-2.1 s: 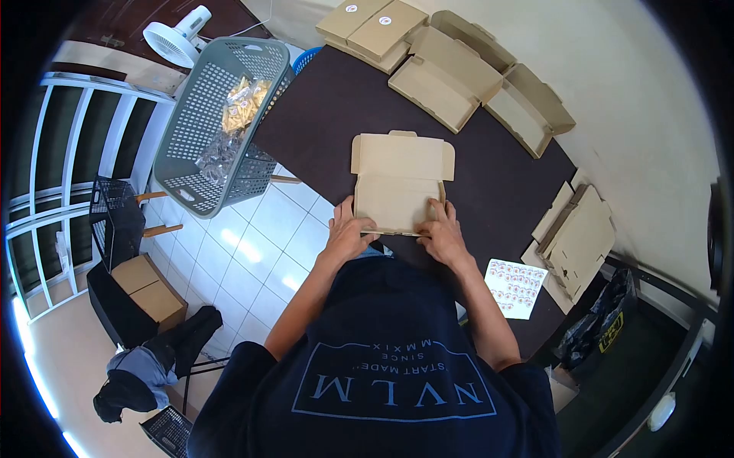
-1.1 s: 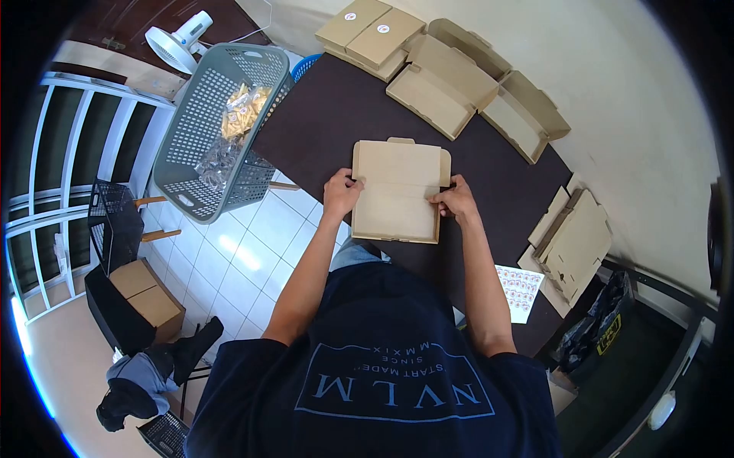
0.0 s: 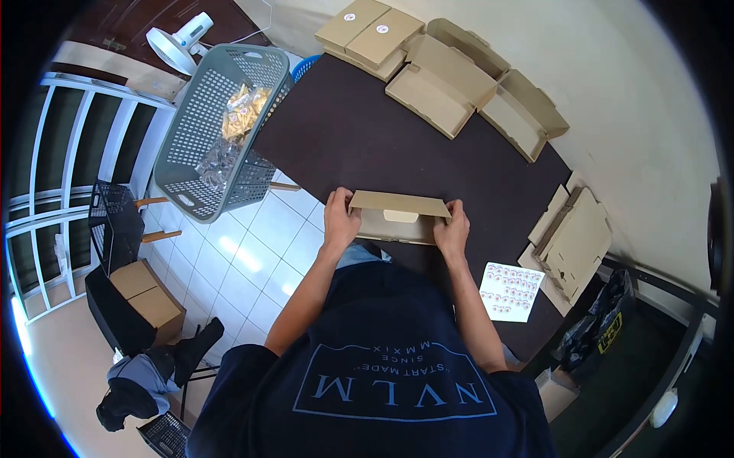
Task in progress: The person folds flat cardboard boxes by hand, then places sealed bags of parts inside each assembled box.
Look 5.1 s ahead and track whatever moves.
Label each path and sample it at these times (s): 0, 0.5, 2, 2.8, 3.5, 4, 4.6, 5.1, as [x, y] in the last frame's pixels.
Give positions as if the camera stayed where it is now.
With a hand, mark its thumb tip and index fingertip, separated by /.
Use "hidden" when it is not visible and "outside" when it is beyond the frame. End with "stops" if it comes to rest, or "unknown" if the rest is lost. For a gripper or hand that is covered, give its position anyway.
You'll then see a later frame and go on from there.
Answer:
brown cardboard mailer box: [398, 216] [439, 205] [500, 150] [499, 143] stops
flat brown cardboard box blank: [577, 244] [577, 244] [577, 244] [573, 243] [579, 242] [634, 248] [399, 178] [385, 182]
left hand: [355, 205]/[351, 197] [399, 182]/[397, 173] [481, 140]/[482, 133] [389, 177]/[393, 176] [374, 176]/[375, 175] [401, 153]/[400, 149] [352, 195]/[354, 188] [408, 191]/[409, 180]
right hand: [442, 215]/[447, 209] [478, 213]/[482, 200] [526, 171]/[528, 172] [586, 278]/[592, 286] [596, 286]/[595, 287] [644, 301]/[645, 292] [457, 203]/[457, 197] [436, 206]/[439, 204]

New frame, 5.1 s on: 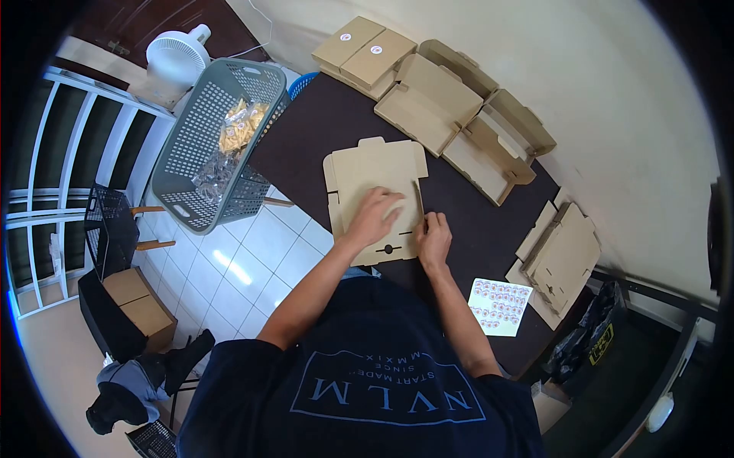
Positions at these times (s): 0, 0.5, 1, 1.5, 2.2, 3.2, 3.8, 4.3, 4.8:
left hand: [396, 209]/[398, 198] [409, 206]/[416, 191] [411, 206]/[414, 187] [412, 205]/[414, 187] [411, 207]/[412, 185] [414, 197]/[423, 179] [416, 214]/[430, 193] [410, 229]/[424, 212] [408, 230]/[417, 210]
right hand: [423, 224]/[426, 222] [420, 210]/[423, 192] [424, 222]/[422, 203] [428, 243]/[425, 221] [419, 247]/[430, 235] [432, 218]/[444, 209] [435, 249]/[447, 244] [444, 230]/[443, 229] [432, 222]/[431, 218]

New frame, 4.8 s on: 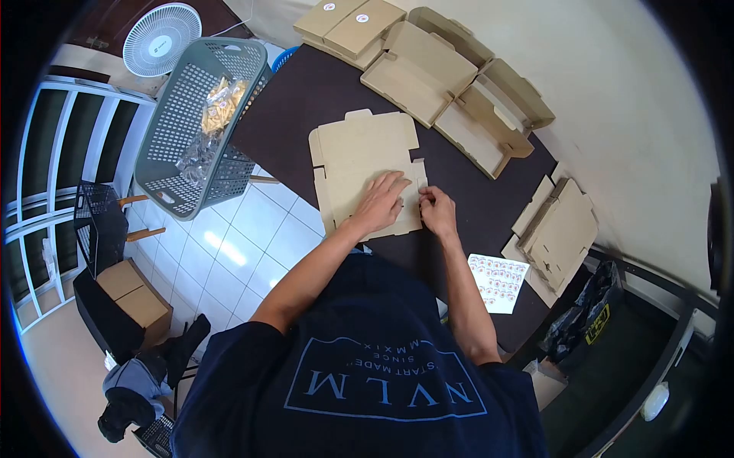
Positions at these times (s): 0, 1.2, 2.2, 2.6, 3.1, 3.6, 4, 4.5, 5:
left hand: [399, 204]/[409, 184] [350, 257]/[347, 223] [337, 209]/[335, 195] [339, 216]/[335, 191] [341, 233]/[337, 193] [342, 195]/[327, 169] [319, 192]/[319, 175] [314, 198]/[317, 177] [324, 226]/[324, 215]
right hand: [425, 196]/[423, 191] [404, 242]/[405, 218] [389, 220]/[400, 207] [392, 221]/[402, 207] [393, 220]/[402, 207] [393, 219]/[402, 204] [394, 215]/[403, 204] stops

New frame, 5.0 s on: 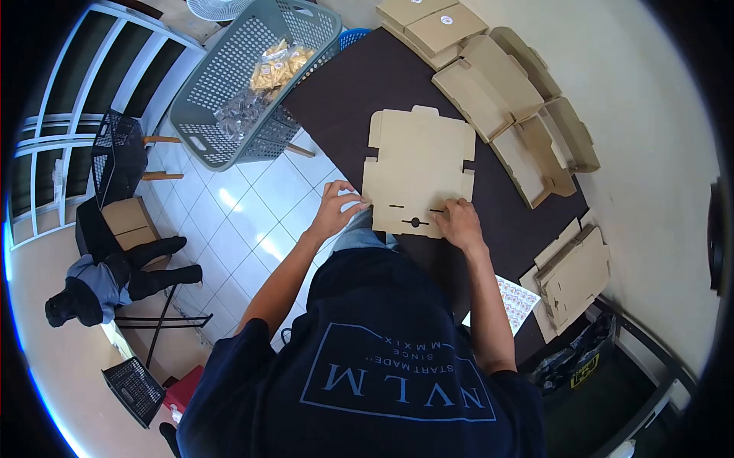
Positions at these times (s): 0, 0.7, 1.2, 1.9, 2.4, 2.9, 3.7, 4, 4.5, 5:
left hand: [362, 211]/[366, 200] [366, 194]/[346, 185] [399, 224]/[386, 205] [390, 220]/[379, 197] [384, 221]/[377, 200] [386, 220]/[381, 213] [388, 227]/[390, 211] [393, 206]/[389, 190] [405, 210]/[387, 178] [414, 210]/[391, 174]
right hand: [435, 217]/[445, 209] [433, 237]/[438, 217] [438, 222]/[447, 212] [446, 226]/[458, 214] [452, 226]/[460, 213] [450, 224]/[459, 220] [448, 228]/[451, 214] [451, 211]/[456, 198] [441, 210]/[461, 184] [433, 212]/[461, 185]

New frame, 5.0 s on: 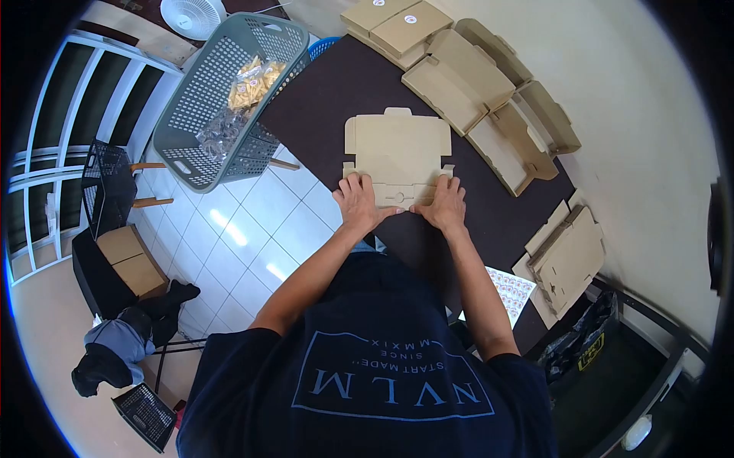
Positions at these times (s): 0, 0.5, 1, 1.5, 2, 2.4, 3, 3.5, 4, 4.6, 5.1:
flat brown cardboard box blank: [398, 166] [398, 167] [398, 167] [397, 174] [397, 176] [399, 198] [398, 200] [398, 202] [399, 202] [398, 200] [397, 194]
left hand: [397, 212]/[369, 178] [378, 210]/[368, 179] [375, 212]/[368, 199] [362, 168]/[354, 156] [356, 152]/[354, 148] [354, 200]/[361, 179] [393, 203]/[395, 176] [394, 202]/[396, 175] [395, 199]/[383, 169] [389, 190]/[387, 167] [392, 167]/[393, 152]
right hand: [415, 211]/[440, 181] [431, 211]/[446, 187] [437, 202]/[448, 199] [428, 186]/[430, 191] [447, 147]/[445, 152] [452, 167]/[440, 180] [400, 203]/[407, 177] [405, 206]/[421, 175] [411, 206]/[432, 175] [411, 194]/[419, 170] [402, 181]/[407, 156]

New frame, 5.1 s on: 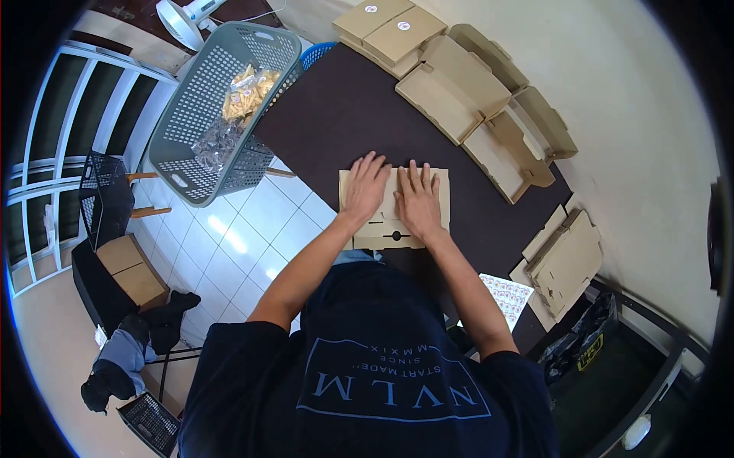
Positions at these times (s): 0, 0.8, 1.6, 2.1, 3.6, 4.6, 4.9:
flat brown cardboard box blank: [393, 206] [395, 207] [395, 196] stops
left hand: [388, 179]/[388, 163] [375, 196]/[370, 171] [352, 164]/[351, 153] [374, 164]/[358, 138] [362, 151]/[372, 123] [377, 150]/[375, 129] [331, 214]/[343, 198]
right hand: [398, 193]/[403, 168] [413, 198]/[427, 171] [451, 167]/[449, 158] [410, 161]/[434, 143] [447, 163]/[446, 152] [458, 181]/[460, 166] [462, 234]/[454, 213]

